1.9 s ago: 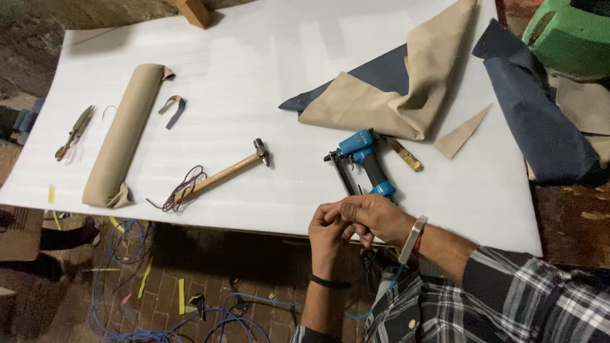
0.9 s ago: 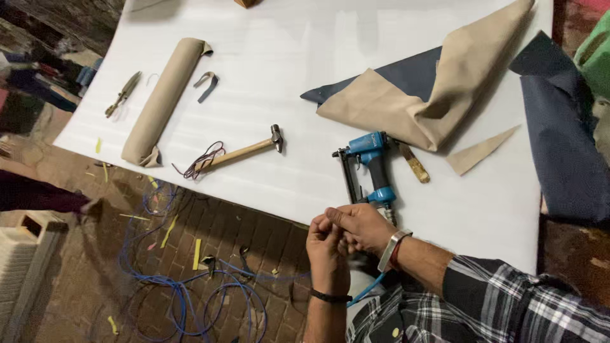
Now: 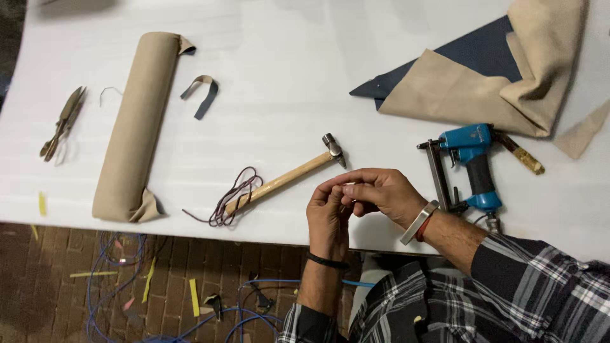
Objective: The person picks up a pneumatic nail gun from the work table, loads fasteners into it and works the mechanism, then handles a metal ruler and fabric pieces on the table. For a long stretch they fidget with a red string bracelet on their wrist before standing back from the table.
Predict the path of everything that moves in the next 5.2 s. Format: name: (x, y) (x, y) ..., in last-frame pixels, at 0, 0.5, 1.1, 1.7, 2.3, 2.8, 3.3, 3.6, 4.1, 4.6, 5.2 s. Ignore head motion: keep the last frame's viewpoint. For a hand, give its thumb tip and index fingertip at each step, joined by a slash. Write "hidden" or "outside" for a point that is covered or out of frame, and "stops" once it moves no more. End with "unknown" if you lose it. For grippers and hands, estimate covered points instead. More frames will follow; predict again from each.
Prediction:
left hand: (338, 185)/(341, 180) (349, 187)/(345, 181) (344, 183)/(341, 177) (349, 179)/(346, 174) (364, 183)/(369, 180) (344, 174)/(354, 176) (341, 186)/(343, 190) (329, 194)/(332, 191) (348, 185)/(353, 182) (398, 191)/(399, 183) (482, 188)/(484, 192)
right hand: (348, 189)/(336, 184) (356, 184)/(353, 189) (357, 176)/(354, 186) (359, 175)/(355, 182) (380, 183)/(374, 193) (371, 175)/(363, 183) (353, 185)/(356, 190) (339, 185)/(341, 192) (361, 184)/(361, 190) (404, 177)/(403, 194) (485, 177)/(483, 204)

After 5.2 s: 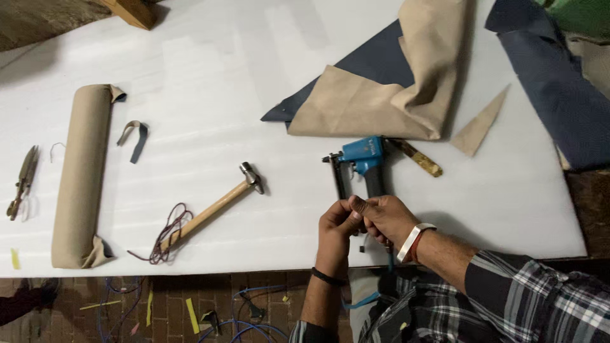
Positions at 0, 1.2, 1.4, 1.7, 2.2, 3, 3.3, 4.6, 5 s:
left hand: (357, 208)/(361, 211) (389, 202)/(396, 200) (392, 198)/(398, 196) (393, 201)/(388, 196) (358, 192)/(360, 186) (302, 191)/(315, 191) (312, 193)/(317, 187) (288, 200)/(294, 200) (285, 197)/(290, 192)
right hand: (355, 199)/(365, 222) (411, 194)/(411, 210) (411, 194)/(410, 209) (403, 190)/(398, 205) (369, 195)/(363, 195) (323, 194)/(322, 197) (327, 195)/(327, 198) (304, 219)/(311, 207) (303, 208)/(284, 164)

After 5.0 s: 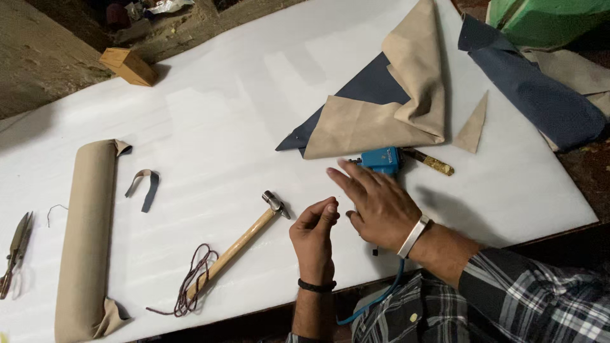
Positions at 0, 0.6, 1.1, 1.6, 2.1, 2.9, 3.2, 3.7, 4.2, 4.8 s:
left hand: (330, 207)/(333, 203) (346, 201)/(334, 183) (326, 194)/(321, 177) (421, 217)/(410, 184) (452, 246)/(452, 207) (398, 216)/(395, 214) (400, 213)/(392, 206) (398, 213)/(388, 207) (385, 217)/(385, 213) (386, 220)/(381, 220)
right hand: (353, 213)/(331, 173) (355, 224)/(314, 195) (361, 237)/(361, 233) (425, 113)/(411, 129) (368, 134)/(359, 145) (386, 120)/(376, 136) (348, 158)/(345, 166) (352, 164)/(354, 172) (351, 167)/(352, 172) (339, 163)/(341, 170)

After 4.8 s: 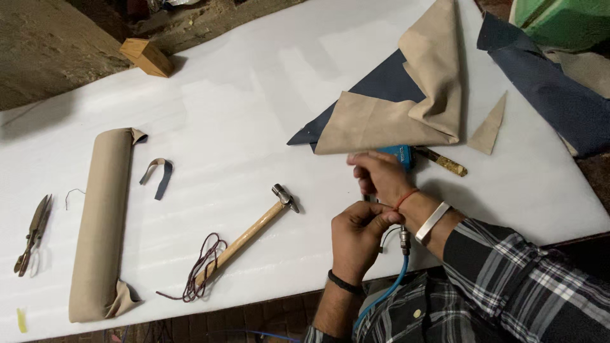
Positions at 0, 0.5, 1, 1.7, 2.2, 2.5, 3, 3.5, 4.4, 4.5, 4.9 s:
left hand: (397, 216)/(392, 216) (389, 215)/(392, 232) (382, 227)/(379, 221) (373, 221)/(363, 214) (381, 227)/(363, 210) (378, 228)/(365, 216) (371, 228)/(363, 227) (377, 248)/(360, 237) (368, 228)/(366, 235) (364, 223)/(366, 235) (359, 221)/(358, 241)
right hand: (352, 158)/(353, 165) (344, 165)/(344, 174) (337, 173)/(337, 180) (335, 179)/(339, 187) (337, 184)/(338, 189) (338, 190)/(340, 194) (340, 180)/(340, 191) (327, 195)/(330, 204) (342, 196)/(342, 206) (342, 197)/(338, 209) (329, 209)/(318, 222)

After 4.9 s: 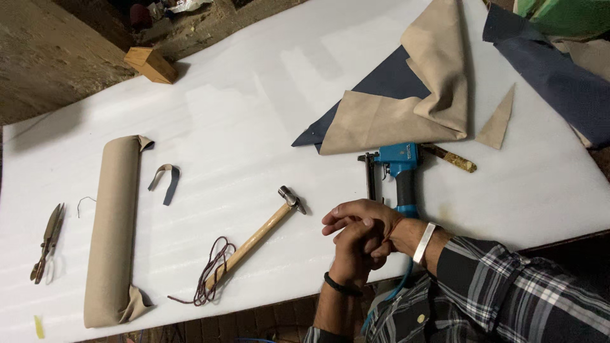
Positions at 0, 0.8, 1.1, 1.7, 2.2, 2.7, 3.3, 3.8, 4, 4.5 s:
left hand: (367, 221)/(366, 242) (356, 226)/(360, 255) (368, 234)/(362, 219) (402, 242)/(389, 237) (385, 233)/(392, 236) (391, 240)/(389, 235) (388, 241)/(388, 241) (400, 249)/(390, 228) (400, 247)/(407, 234) (372, 230)/(373, 227)
right hand: (336, 210)/(325, 224) (329, 220)/(323, 237) (355, 179)/(350, 188) (356, 180)/(352, 189) (350, 186)/(346, 196) (350, 192)/(347, 199) (355, 199)/(353, 208) (355, 181)/(355, 189) (354, 184)/(353, 191) (352, 186)/(350, 196)

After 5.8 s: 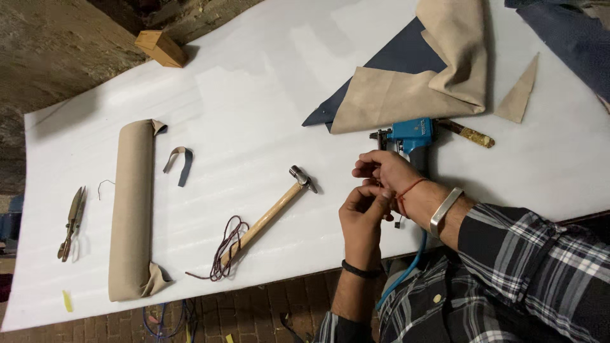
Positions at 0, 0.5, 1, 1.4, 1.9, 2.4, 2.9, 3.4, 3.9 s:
left hand: (385, 192)/(383, 191) (395, 194)/(392, 193) (411, 210)/(412, 214) (414, 215)/(405, 212) (394, 210)/(390, 206) (405, 223)/(410, 208) (389, 199)/(389, 199) (398, 201)/(395, 195) (406, 219)/(401, 210)
right hand: (365, 157)/(362, 166) (377, 150)/(374, 160) (371, 156)/(371, 166) (363, 162)/(362, 171) (364, 168)/(365, 176) (366, 160)/(366, 170) (363, 161)/(362, 169) (368, 155)/(367, 162) (357, 156)/(355, 166)

